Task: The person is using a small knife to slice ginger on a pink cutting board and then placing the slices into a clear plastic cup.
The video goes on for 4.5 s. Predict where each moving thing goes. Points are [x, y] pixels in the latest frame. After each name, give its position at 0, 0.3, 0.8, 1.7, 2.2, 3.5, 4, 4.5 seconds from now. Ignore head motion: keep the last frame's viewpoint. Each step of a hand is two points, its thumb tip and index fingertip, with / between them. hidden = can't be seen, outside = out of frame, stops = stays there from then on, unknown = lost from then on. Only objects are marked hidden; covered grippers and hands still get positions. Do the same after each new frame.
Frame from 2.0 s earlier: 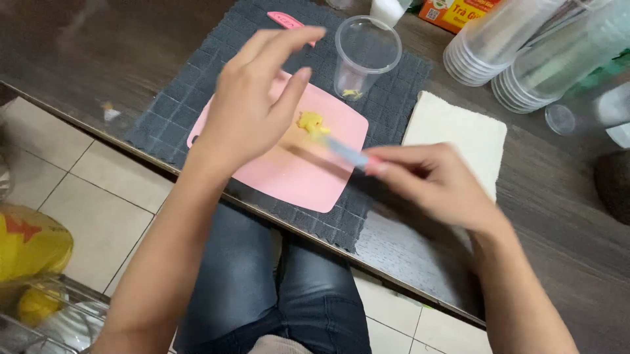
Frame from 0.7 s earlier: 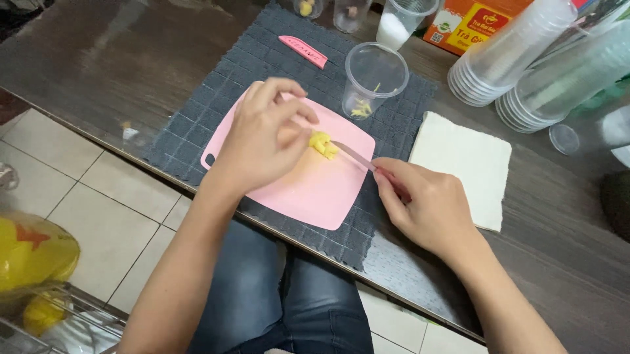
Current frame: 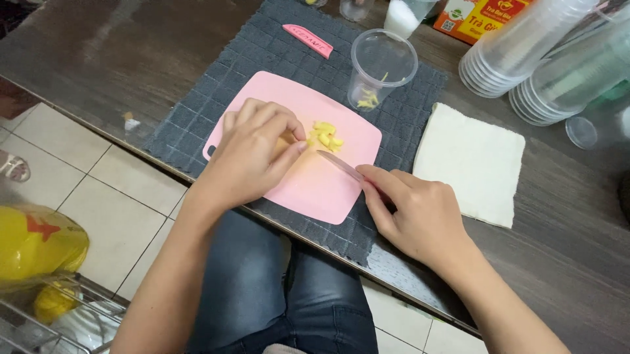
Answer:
small knife with pink handle: [352, 173] [353, 170] [353, 167] [342, 181] [338, 173] [317, 184] [325, 188] [330, 187]
small yellow ginger slice: [309, 144] [311, 149] [307, 164] [298, 148] [293, 161] [295, 173] stops
left hand: [304, 147]/[298, 143] [301, 150]/[299, 154] [305, 156]/[302, 155] [298, 145]/[295, 142] [284, 157]/[287, 158] [297, 174]/[289, 181] [297, 171]/[293, 180] [293, 170]/[287, 185]
right hand: [368, 185]/[361, 171] [371, 184]/[362, 173] [372, 181]/[361, 171] [362, 194]/[352, 182] [356, 189]/[348, 174] [338, 209]/[324, 187] [352, 216]/[333, 192] [358, 211]/[340, 189]

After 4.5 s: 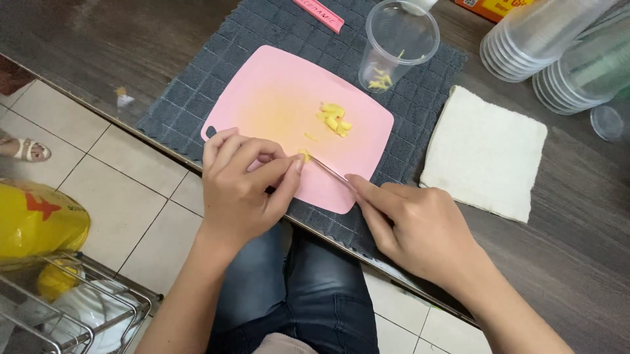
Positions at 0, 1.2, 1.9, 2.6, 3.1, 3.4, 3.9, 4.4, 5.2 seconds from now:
small knife with pink handle: [338, 176] [329, 177] [336, 179] [321, 173] [328, 178] [339, 181] [339, 173] [324, 172] [344, 181]
right hand: [367, 202]/[348, 177] [353, 208]/[337, 178] [362, 206]/[347, 182] [350, 203]/[330, 173] [358, 210]/[337, 178] [369, 213]/[354, 184] [368, 202]/[351, 176] [354, 201]/[335, 172] [371, 207]/[349, 180]

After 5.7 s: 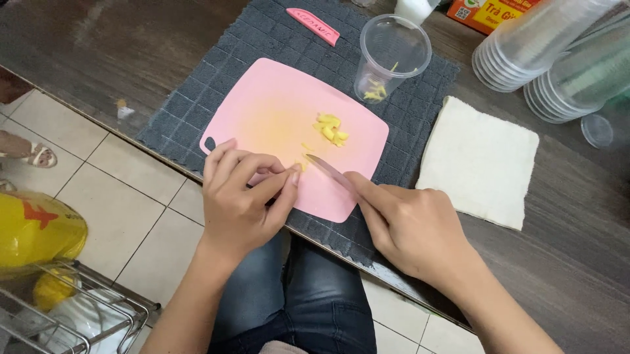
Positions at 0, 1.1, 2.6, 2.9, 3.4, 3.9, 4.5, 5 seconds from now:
small knife with pink handle: [338, 176] [328, 181] [340, 181] [341, 179] [338, 181] [334, 179] [324, 179] [334, 183]
right hand: [364, 201]/[347, 174] [351, 206]/[335, 180] [371, 204]/[350, 181] [368, 200]/[351, 178] [367, 204]/[346, 180] [362, 202]/[346, 176] [353, 202]/[333, 179] [363, 207]/[342, 187]

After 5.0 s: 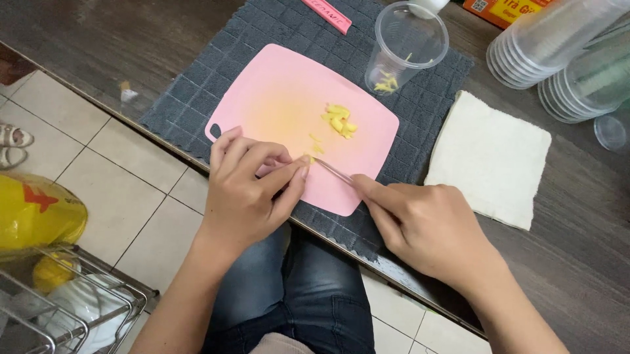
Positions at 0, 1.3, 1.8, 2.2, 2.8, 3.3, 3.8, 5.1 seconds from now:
right hand: [372, 202]/[350, 180] [377, 198]/[358, 171] [380, 197]/[361, 170] [376, 197]/[358, 169] [365, 197]/[346, 170] [365, 191]/[342, 163] [361, 191]/[344, 167] [370, 193]/[354, 172]

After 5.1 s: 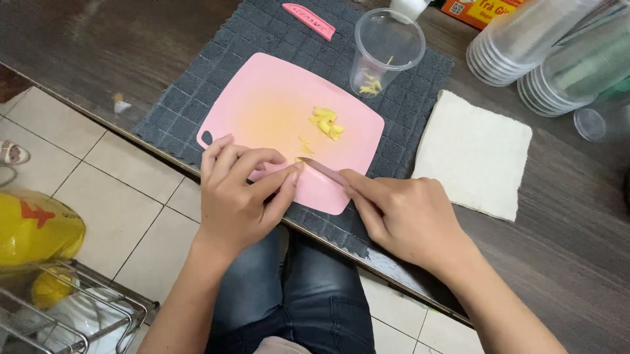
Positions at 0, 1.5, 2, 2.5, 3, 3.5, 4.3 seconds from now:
small knife with pink handle: [333, 175] [346, 175] [342, 171] [325, 173] [322, 176] [327, 177] [336, 172]
right hand: [356, 192]/[340, 172] [371, 190]/[354, 175] [365, 186]/[352, 170] [351, 193]/[337, 173] [345, 200]/[333, 177] [352, 200]/[335, 182] [363, 192]/[345, 172]

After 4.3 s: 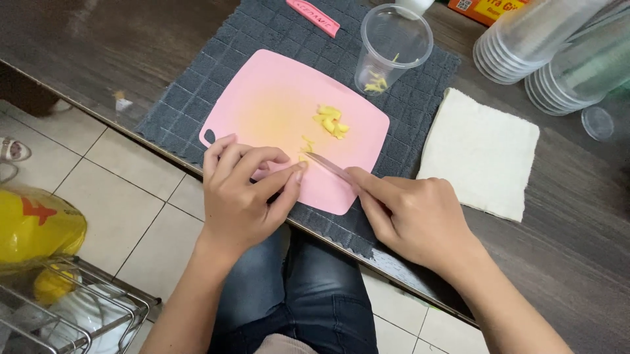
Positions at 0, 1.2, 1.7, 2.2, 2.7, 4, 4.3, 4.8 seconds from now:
right hand: [367, 191]/[349, 171] [360, 197]/[346, 176] [353, 197]/[337, 174] [353, 193]/[339, 172] [357, 197]/[341, 177] [359, 190]/[337, 170] [353, 188]/[335, 170] [359, 192]/[336, 172]

